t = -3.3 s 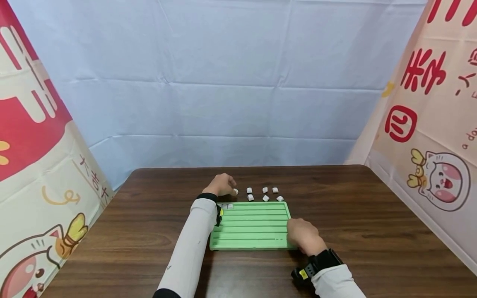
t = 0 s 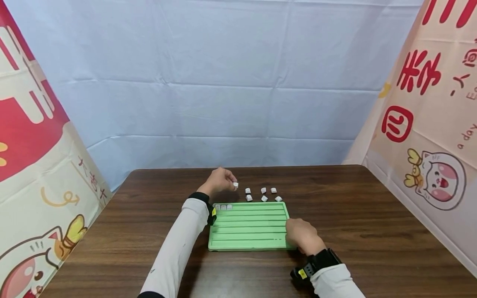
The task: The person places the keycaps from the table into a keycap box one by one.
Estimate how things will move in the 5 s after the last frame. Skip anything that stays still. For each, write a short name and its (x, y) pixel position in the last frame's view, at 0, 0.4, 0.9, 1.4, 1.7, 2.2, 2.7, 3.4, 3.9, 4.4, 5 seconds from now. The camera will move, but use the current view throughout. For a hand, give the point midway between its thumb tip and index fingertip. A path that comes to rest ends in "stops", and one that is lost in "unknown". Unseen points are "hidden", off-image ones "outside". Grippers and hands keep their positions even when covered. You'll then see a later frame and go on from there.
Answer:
white keycap: (236, 185) (236, 193) (237, 199) (236, 206) stops
left hand: (242, 187) (241, 195) (241, 201) (242, 208) (241, 209) (241, 209) (242, 208) (242, 209) (240, 209) (242, 205) (242, 194)

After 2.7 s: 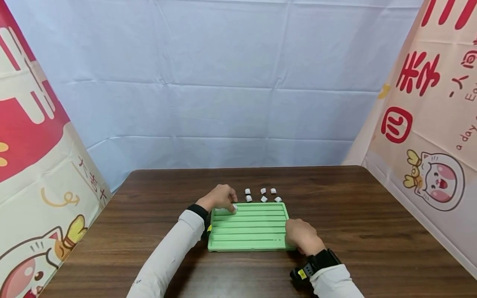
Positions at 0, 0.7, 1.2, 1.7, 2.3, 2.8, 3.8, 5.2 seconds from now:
left hand: (242, 208) (241, 209) (240, 209) (241, 205) (242, 194) (249, 195) (261, 196) (256, 201)

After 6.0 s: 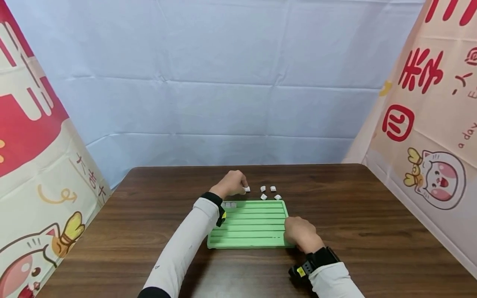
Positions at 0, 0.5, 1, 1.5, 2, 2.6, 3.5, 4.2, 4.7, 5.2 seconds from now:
white keycap: hidden hidden (243, 188) (242, 190) (241, 194) (240, 194) (239, 201) stops
left hand: (252, 189) (251, 187) (252, 190) (249, 192) (246, 197) (246, 197) (243, 203) stops

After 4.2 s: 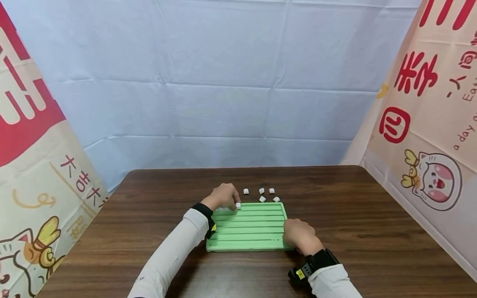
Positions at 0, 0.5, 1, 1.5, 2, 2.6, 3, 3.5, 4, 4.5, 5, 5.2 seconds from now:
left hand: (244, 207) (244, 208) (243, 208) (245, 204) (244, 194) (249, 193) (254, 192) (257, 191) (255, 191) (254, 195) stops

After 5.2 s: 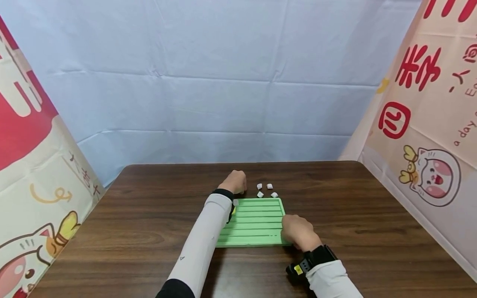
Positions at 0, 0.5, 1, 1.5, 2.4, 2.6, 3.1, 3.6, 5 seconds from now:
white keycap: hidden hidden hidden (237, 186) (238, 190) (239, 191) (243, 191) (242, 194) (243, 202)
left hand: (250, 190) (246, 185) (245, 183) (244, 184) (246, 191) (247, 191) (249, 193) (247, 196) (248, 204)

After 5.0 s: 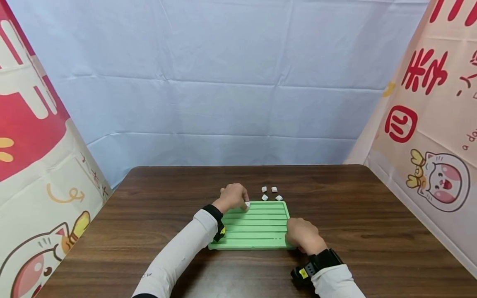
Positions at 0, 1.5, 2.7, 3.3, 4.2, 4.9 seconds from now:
left hand: (253, 206) (251, 207) (256, 199) (265, 198) (277, 196) (274, 198)

